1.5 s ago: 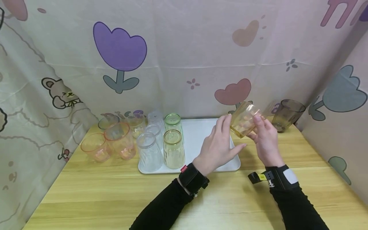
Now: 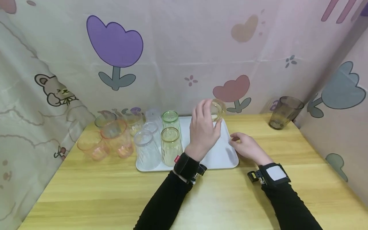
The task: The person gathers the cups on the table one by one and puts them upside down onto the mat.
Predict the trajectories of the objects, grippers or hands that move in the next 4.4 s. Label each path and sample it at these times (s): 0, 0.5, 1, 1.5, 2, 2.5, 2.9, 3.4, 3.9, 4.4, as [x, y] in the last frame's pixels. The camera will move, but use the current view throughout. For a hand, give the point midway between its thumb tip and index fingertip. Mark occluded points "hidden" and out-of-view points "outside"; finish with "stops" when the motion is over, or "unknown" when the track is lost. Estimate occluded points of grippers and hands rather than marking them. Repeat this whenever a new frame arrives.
short amber glass: [216, 111] [202, 111] [196, 113] [193, 114] [189, 113] [189, 119] stops
left hand: [220, 110] [205, 108] [199, 112] [197, 114] [198, 113] [228, 123] [219, 156] [214, 169] stops
right hand: [234, 139] [236, 145] [236, 145] [236, 145] [237, 145] [237, 145] [237, 145] [237, 143] [277, 113] [301, 102]

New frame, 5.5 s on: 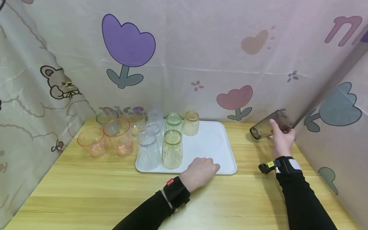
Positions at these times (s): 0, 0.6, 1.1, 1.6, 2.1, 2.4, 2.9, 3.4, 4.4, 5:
tall smoky gray glass: [270, 126] [246, 122] [230, 128] [221, 133] [217, 136] [219, 132] [221, 129] [211, 128] [197, 129] [196, 127]
left hand: [214, 173] [212, 172] [220, 161] [222, 147] [224, 148] [228, 140] [227, 125] [216, 125] [203, 128] [209, 124]
right hand: [284, 122] [264, 117] [244, 125] [231, 126] [226, 130] [231, 126] [238, 133] [232, 146] stops

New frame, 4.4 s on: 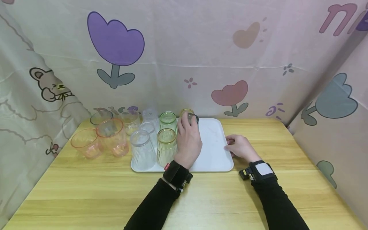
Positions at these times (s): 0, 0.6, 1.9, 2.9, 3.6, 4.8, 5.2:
tall smoky gray glass: [193, 127] [192, 125] [191, 143] stops
tall pink glass: [114, 137] [114, 137] [114, 137] [118, 134] [106, 123] [176, 119] [190, 126]
left hand: [197, 125] [203, 122] [111, 121] [116, 134] [106, 124] [170, 115] [183, 123]
right hand: [229, 145] [229, 145] [230, 145] [230, 145] [230, 145] [230, 140] [229, 122]

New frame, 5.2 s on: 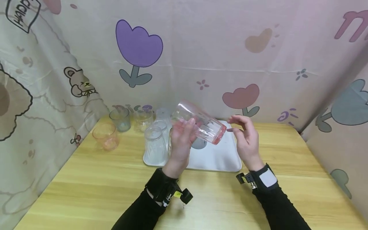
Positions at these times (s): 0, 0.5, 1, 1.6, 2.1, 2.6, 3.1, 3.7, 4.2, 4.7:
tall pink glass: [200, 123] [203, 125] [207, 126] [228, 122] [226, 126] [217, 133] [207, 146] [203, 148] stops
left hand: [194, 120] [197, 121] [200, 122] [181, 112] [145, 112] [146, 133] [147, 141] [150, 143] [148, 142] [146, 138]
right hand: [238, 122] [217, 135] [218, 133] [244, 125] [243, 122] [225, 126] [209, 137] [205, 140] stops

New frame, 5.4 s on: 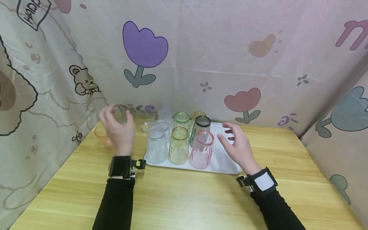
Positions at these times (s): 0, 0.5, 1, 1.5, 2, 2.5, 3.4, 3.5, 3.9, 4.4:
short pink glass: [105, 136] [105, 136] [105, 136] [107, 134] [108, 134] [105, 130] [134, 105] [138, 103] [158, 104] [193, 114]
left hand: [122, 107] [97, 116] [103, 125] [105, 129] [108, 132] [101, 125] [124, 104] [127, 104] [150, 101] [184, 113]
right hand: [225, 130] [232, 136] [234, 141] [241, 149] [241, 150] [241, 150] [241, 150] [241, 150] [241, 131] [228, 127]

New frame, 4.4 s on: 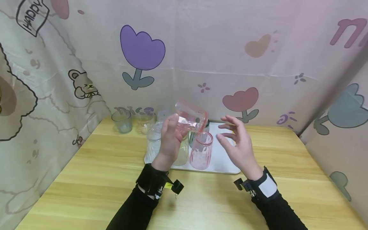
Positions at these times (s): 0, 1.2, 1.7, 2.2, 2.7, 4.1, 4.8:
short pink glass: [191, 116] [208, 113] [229, 104] [232, 111] [222, 122] [220, 125] [220, 125]
left hand: [182, 114] [190, 116] [145, 105] [142, 128] [148, 141] [141, 125] [143, 122]
right hand: [226, 127] [222, 115] [238, 99] [239, 106] [229, 117] [225, 110] [228, 137]

